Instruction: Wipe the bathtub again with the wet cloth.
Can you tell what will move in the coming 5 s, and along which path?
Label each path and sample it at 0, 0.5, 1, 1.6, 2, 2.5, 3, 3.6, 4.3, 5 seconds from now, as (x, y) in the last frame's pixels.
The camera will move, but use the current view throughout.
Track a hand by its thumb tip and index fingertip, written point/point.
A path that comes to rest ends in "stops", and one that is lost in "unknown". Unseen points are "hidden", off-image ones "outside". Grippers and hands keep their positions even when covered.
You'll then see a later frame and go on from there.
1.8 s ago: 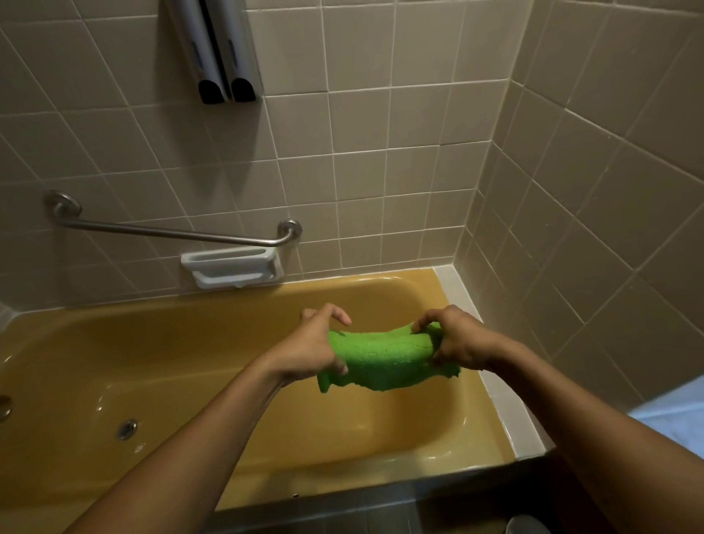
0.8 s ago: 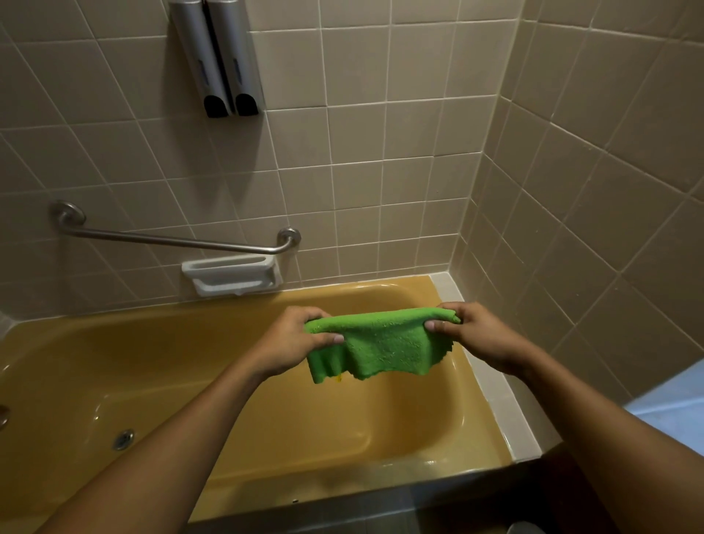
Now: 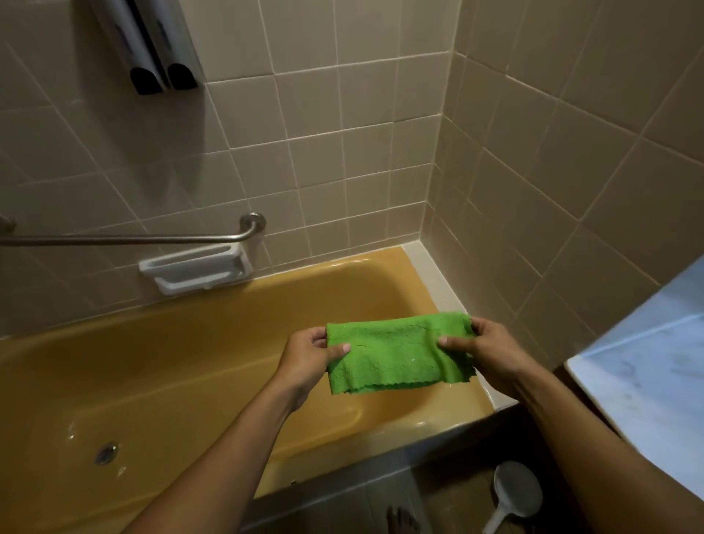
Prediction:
green cleaning cloth: (399, 352) (484, 399) (477, 405) (466, 394) (467, 387) (470, 384) (462, 358) (463, 357) (443, 319) (432, 297)
left hand: (347, 349)/(346, 336) (434, 381)/(437, 372) (444, 385)/(443, 377) (432, 391)/(430, 382) (432, 382)/(431, 379) (413, 322)/(421, 314) (411, 307)/(423, 296) (408, 303)/(425, 295) (399, 292)/(419, 283) (381, 268)/(397, 257)
right hand: (441, 346)/(441, 331) (529, 395)/(539, 387) (514, 411)/(522, 407) (496, 404)/(513, 398) (458, 376)/(491, 381) (462, 370)/(498, 387) (449, 345)/(481, 350) (456, 347)/(483, 353) (431, 312)/(455, 307) (420, 291)/(442, 287)

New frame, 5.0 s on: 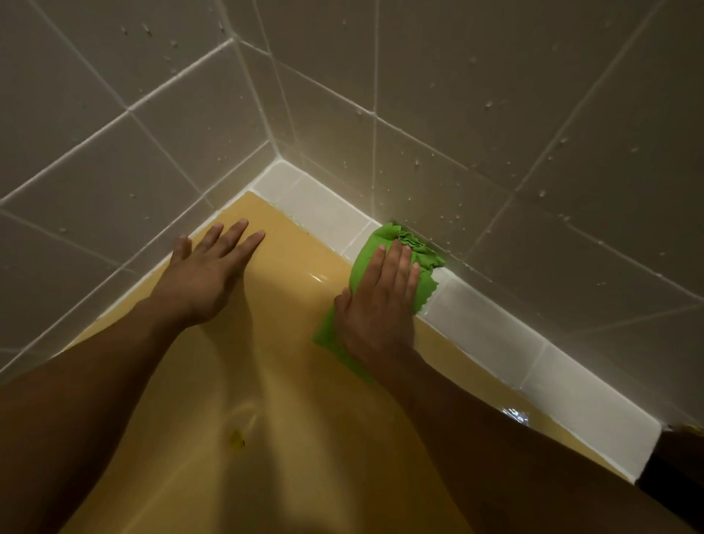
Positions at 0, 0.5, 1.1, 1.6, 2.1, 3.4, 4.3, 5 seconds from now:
green cleaning cloth: (380, 286) (328, 251) (270, 222) (269, 229) (222, 263) (165, 312) (53, 414) outside
left hand: (234, 267)/(254, 226) (232, 276)/(237, 233) (229, 277)/(224, 230) (162, 314)/(174, 274) (65, 405)/(84, 359) (21, 441)/(61, 387) outside outside
right hand: (349, 290)/(386, 249) (299, 252)/(329, 208) (246, 224)/(259, 179) (244, 225)/(253, 183) (200, 274)/(203, 233) (165, 316)/(147, 277) (55, 430)/(31, 390) outside

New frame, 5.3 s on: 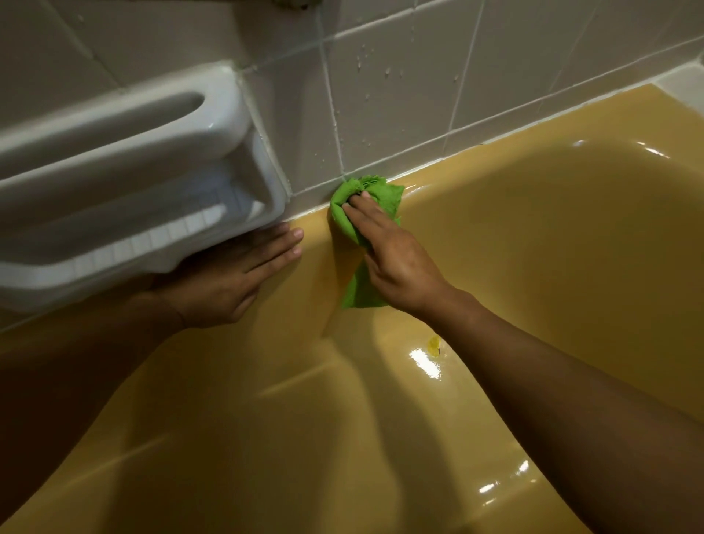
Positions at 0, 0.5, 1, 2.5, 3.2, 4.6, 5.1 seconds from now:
green cleaning cloth: (365, 233) (363, 240) (367, 250) (175, 316) (88, 358) (88, 412) (134, 296)
left hand: (261, 279)/(297, 244) (245, 286)/(288, 270) (210, 309)/(277, 294) outside/(12, 204) outside (58, 366)/(83, 349) (76, 293)/(77, 279)
right hand: (371, 254)/(352, 205) (371, 244)/(350, 200) (370, 241)/(346, 196) (171, 331)/(153, 282) (102, 366)/(59, 314) (102, 398)/(106, 372) (174, 272)/(180, 254)

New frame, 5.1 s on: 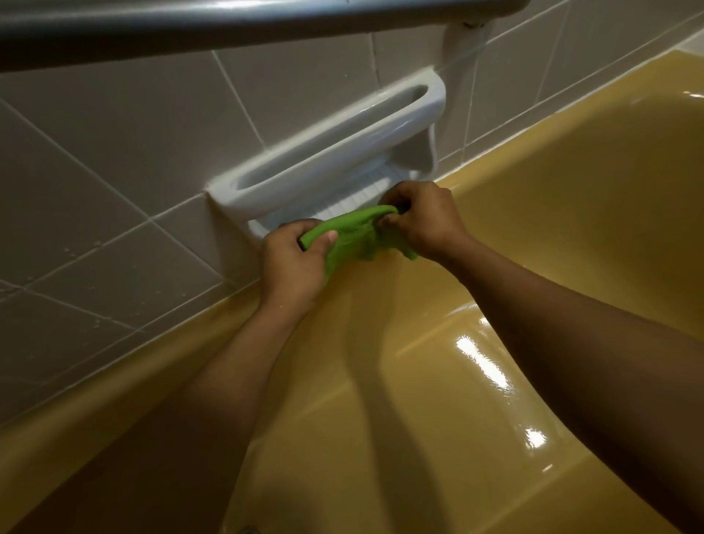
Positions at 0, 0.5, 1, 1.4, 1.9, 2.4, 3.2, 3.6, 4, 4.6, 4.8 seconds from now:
green cleaning cloth: (357, 235) (377, 271) (381, 224) (388, 210) (398, 196) (407, 177) (399, 184) (339, 225) (355, 214) (329, 180) (392, 145)
left hand: (332, 230)/(326, 224) (368, 240)/(367, 239) (289, 282)/(306, 271) (238, 312)/(271, 286) (243, 328)/(287, 311) (237, 333)/(286, 311) (232, 337)/(281, 315) stops
right hand: (380, 217)/(380, 205) (373, 297)/(381, 247) (397, 205)/(399, 184) (344, 232)/(339, 199) (346, 211)/(348, 203) (371, 193)/(376, 178) (368, 196)/(373, 199) (296, 238)/(300, 238) (380, 196)/(367, 179) (246, 201)/(255, 174) (323, 154)/(334, 134)

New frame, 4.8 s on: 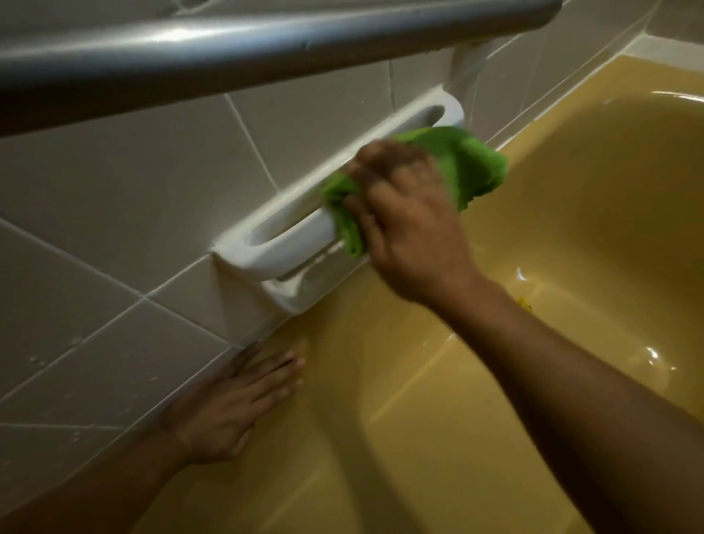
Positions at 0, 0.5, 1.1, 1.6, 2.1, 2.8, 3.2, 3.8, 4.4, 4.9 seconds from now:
green cleaning cloth: (429, 174) (449, 142) (435, 118) (441, 186) (438, 196) (374, 282) (367, 278) (327, 314) (319, 348) (368, 378)
left hand: (247, 416)/(299, 376) (247, 419)/(299, 378) (243, 424)/(298, 383) (246, 421)/(298, 383) (243, 420)/(296, 384) (245, 418)/(293, 382) (246, 417)/(293, 381) (247, 419)/(291, 382) (253, 412)/(280, 377) (357, 425)/(337, 371)
right hand: (353, 193)/(355, 168) (458, 126)/(456, 94) (443, 141)/(435, 103) (446, 176)/(453, 140) (447, 186)/(453, 148) (386, 247)/(379, 234) (372, 253)/(370, 245) (337, 278)/(324, 289) (319, 318)/(307, 319) (387, 339)/(351, 334)

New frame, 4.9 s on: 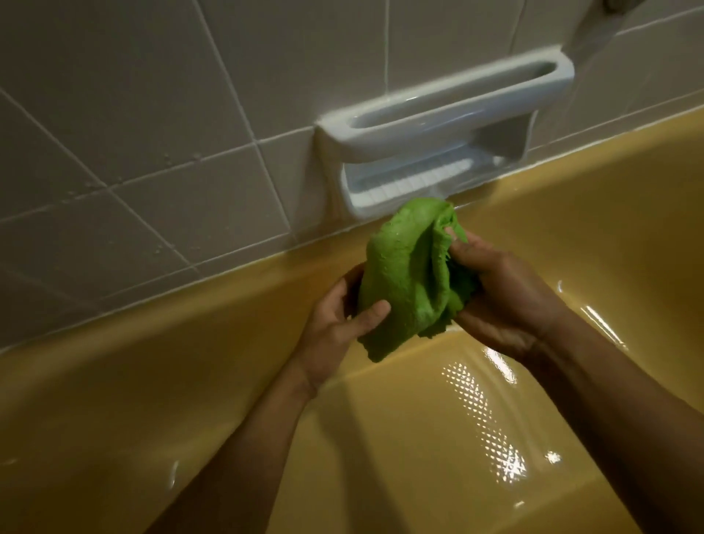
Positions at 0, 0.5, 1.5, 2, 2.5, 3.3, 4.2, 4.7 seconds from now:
green cleaning cloth: (409, 275) (378, 292) (295, 214) (300, 216) (292, 187) (350, 254) (347, 253) (402, 322)
left hand: (386, 312)/(377, 274) (345, 325)/(342, 308) (335, 183)/(316, 162) (345, 182)/(320, 161) (340, 171)/(324, 123) (354, 235)/(338, 222) (349, 232)/(333, 219) (390, 297)/(397, 283)
right hand: (443, 238)/(411, 228) (424, 238)/(405, 221) (448, 122)/(427, 106) (448, 128)/(429, 108) (446, 129)/(428, 106) (449, 127)/(429, 105) (446, 130)/(429, 104) (438, 139)/(428, 102)

